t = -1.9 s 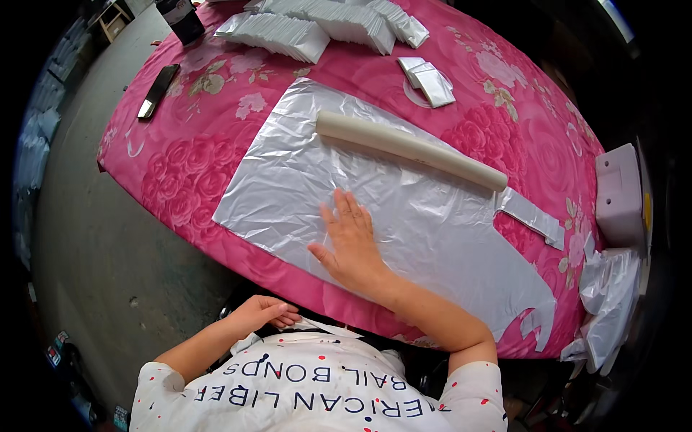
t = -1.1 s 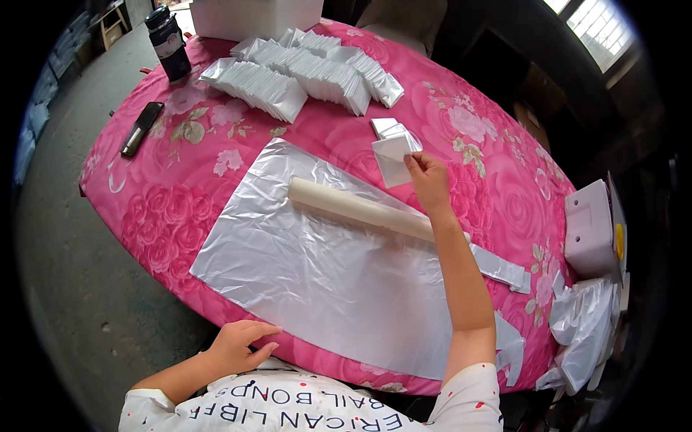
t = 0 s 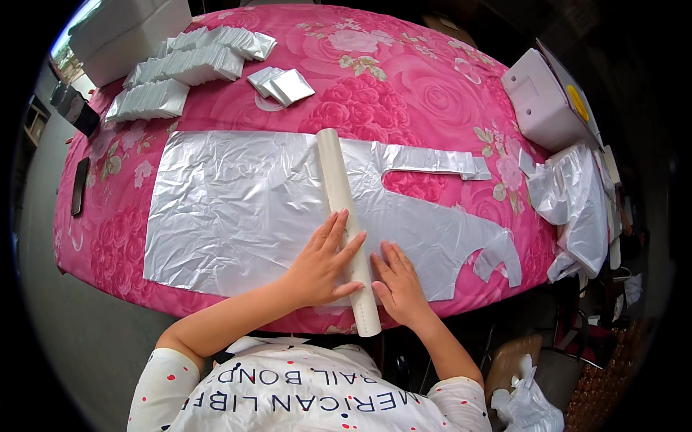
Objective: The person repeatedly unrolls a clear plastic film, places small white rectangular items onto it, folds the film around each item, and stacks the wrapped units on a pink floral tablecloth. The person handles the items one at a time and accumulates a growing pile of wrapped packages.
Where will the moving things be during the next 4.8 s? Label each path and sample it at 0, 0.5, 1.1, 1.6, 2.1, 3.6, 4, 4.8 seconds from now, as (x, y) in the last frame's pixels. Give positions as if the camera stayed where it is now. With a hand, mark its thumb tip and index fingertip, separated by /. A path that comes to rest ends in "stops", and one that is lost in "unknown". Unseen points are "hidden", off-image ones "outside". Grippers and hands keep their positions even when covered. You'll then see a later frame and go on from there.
white plastic tube: (347, 229) (364, 239) (368, 243) (369, 245) (368, 246) (368, 248) stops
thin white plastic apron: (314, 211) (314, 211) (314, 211) (319, 217) (313, 218) (302, 223) (300, 224) (306, 218)
left hand: (360, 285)/(363, 235) (375, 290)/(383, 247) (378, 296)/(387, 255) (379, 296)/(388, 255) (359, 261)/(361, 271) (169, 225)/(173, 218) (336, 261)/(347, 230) (351, 259)/(355, 224)
right hand: (372, 285)/(377, 255) (516, 258)/(526, 247) (482, 245)/(493, 229) (491, 252)/(498, 257) (361, 303)/(365, 284) (361, 340)/(371, 328) (360, 341)/(370, 330) (388, 160)/(374, 165)

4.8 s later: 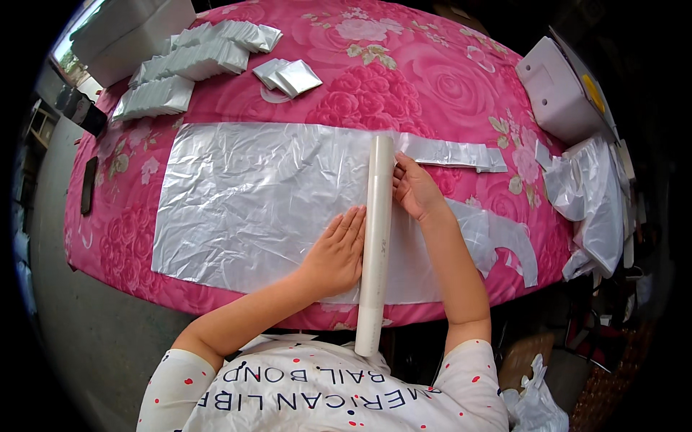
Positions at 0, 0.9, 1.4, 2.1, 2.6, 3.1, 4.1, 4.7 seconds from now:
white plastic tube: (377, 242) (377, 242) (377, 242) (314, 236) (206, 221) (180, 214) (245, 260) (247, 276)
thin white plastic apron: (319, 211) (311, 202) (292, 199) (294, 199) (230, 205) (208, 190) (268, 238) (270, 254)
left hand: (361, 253)/(365, 218) (363, 257)/(366, 221) (359, 244)/(364, 210) (244, 147)/(272, 149) (168, 295)/(170, 280) (196, 304)/(167, 271) (221, 320)/(239, 328) (218, 337)/(240, 341)
right hand: (399, 151)/(385, 156) (233, 165)/(225, 146) (307, 246)/(300, 206) (264, 294)/(249, 252) (208, 256)/(189, 221) (163, 215)/(183, 164) (260, 151)/(275, 145) (278, 179)/(284, 185)

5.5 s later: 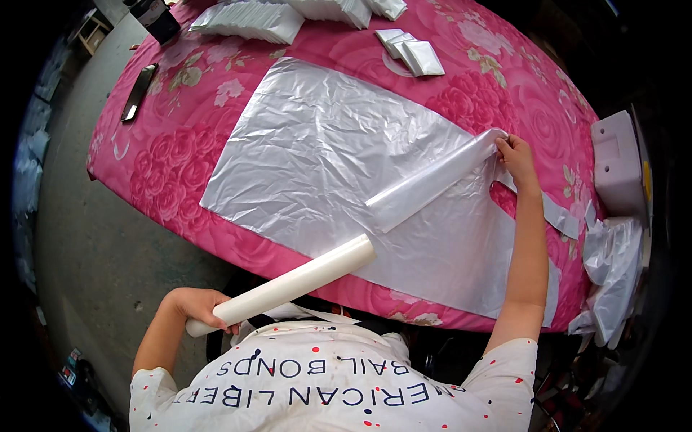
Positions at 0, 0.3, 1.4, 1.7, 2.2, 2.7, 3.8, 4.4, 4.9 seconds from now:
white plastic tube: (287, 287) (344, 262) (367, 212) (460, 156) (361, 209) (376, 123) (376, 132) stops
thin white plastic apron: (435, 181) (382, 181) (366, 178) (363, 187) (359, 188) (357, 206) (366, 187) (364, 178) (360, 178)
left hand: (227, 332)/(241, 325) (259, 281)/(274, 262) (365, 307)/(366, 249) (358, 308)/(371, 252) (339, 299)/(366, 261) (329, 302)/(356, 280) (343, 239)/(345, 208) (363, 257)/(359, 206) (342, 234)/(352, 214)
right hand: (496, 137)/(493, 142) (443, 122)/(442, 128) (381, 235)/(373, 202) (463, 179)/(470, 147) (383, 223)/(370, 193) (393, 161)/(382, 128) (376, 211)/(376, 213) (373, 212)/(382, 201) (369, 217)/(370, 184)

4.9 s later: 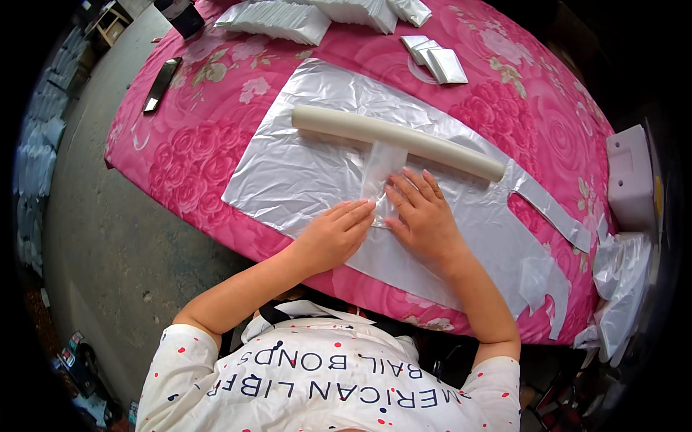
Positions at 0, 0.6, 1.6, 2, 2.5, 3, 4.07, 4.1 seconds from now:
thin white plastic apron: (383, 181) (381, 183) (374, 197) (374, 190) (382, 191) (374, 189) (420, 69) (437, 65)
left hand: (362, 235)/(373, 217) (360, 235)/(370, 222) (352, 232)/(360, 195) (354, 197)/(340, 163) (394, 233)/(379, 169) (386, 234)/(360, 166) (283, 265)/(279, 238) (287, 266)/(284, 239)
right hand: (390, 220)/(392, 188) (390, 226)/(386, 190) (395, 218)/(393, 213) (391, 194)/(395, 208) (392, 195)/(394, 210) (384, 211)/(394, 188) (427, 82)/(426, 84) (450, 62)/(447, 68)

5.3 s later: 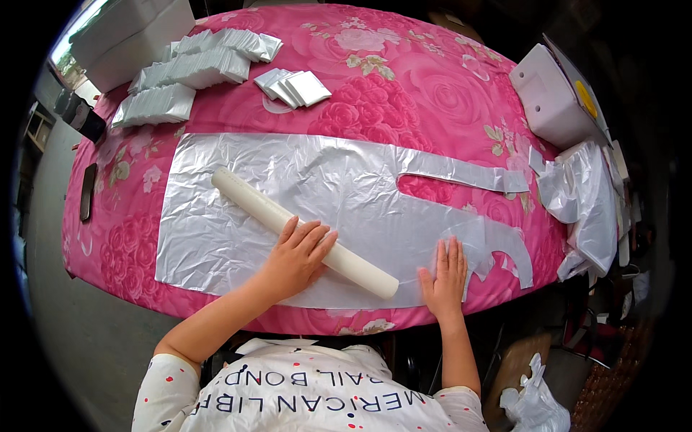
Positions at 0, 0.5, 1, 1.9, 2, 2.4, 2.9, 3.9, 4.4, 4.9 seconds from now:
white plastic tube: (302, 234) (347, 247) (383, 252) stops
thin white plastic apron: (341, 216) (341, 216) (336, 218) (318, 216) (316, 217) (314, 213) (315, 218) (323, 216) (311, 203) (313, 212)
left hand: (319, 268)/(336, 235) (356, 279)/(374, 270) (369, 295)/(385, 285) (225, 238)/(228, 239) (208, 235)/(209, 232) (345, 252)/(358, 221) (366, 264)/(370, 230) (367, 264)/(370, 232) (373, 261)/(375, 230) (366, 207)/(367, 180)
right hand: (420, 270)/(443, 241) (481, 247)/(494, 228) (515, 256)/(517, 257) (382, 319)/(408, 310) (371, 332)/(393, 324) (371, 330)/(379, 326) (381, 244)/(389, 267) (533, 154)/(528, 138) (217, 228)/(212, 205) (383, 265)/(382, 239)

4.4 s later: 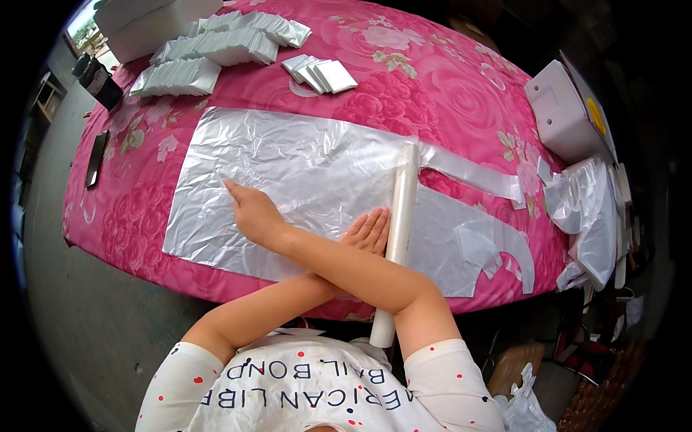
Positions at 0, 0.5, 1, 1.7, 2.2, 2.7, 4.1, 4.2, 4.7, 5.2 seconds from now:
white plastic tube: (399, 243) (397, 244) (353, 235) (208, 210) (197, 204) (229, 208) (253, 272) (253, 272) (251, 302) (285, 300)
thin white plastic apron: (319, 194) (321, 202) (324, 202) (238, 183) (220, 183) (250, 175) (274, 251) (274, 252) (323, 212) (327, 200)
left hand: (384, 250)/(388, 219) (384, 194)/(386, 169) (324, 139)/(337, 146) (210, 291)/(180, 254) (192, 295)/(216, 277) (229, 272)/(233, 261) (221, 336)/(243, 332) (220, 336)/(242, 332) (203, 359)/(227, 354) (217, 322)/(229, 294)
right hand: (231, 203)/(227, 180) (397, 251)/(398, 225) (314, 269)/(305, 237) (188, 224)/(182, 196) (180, 178)/(199, 157) (203, 191)/(222, 177) (304, 165)/(308, 181) (296, 180)/(304, 190) (367, 146)/(372, 152) (374, 130)/(377, 137)

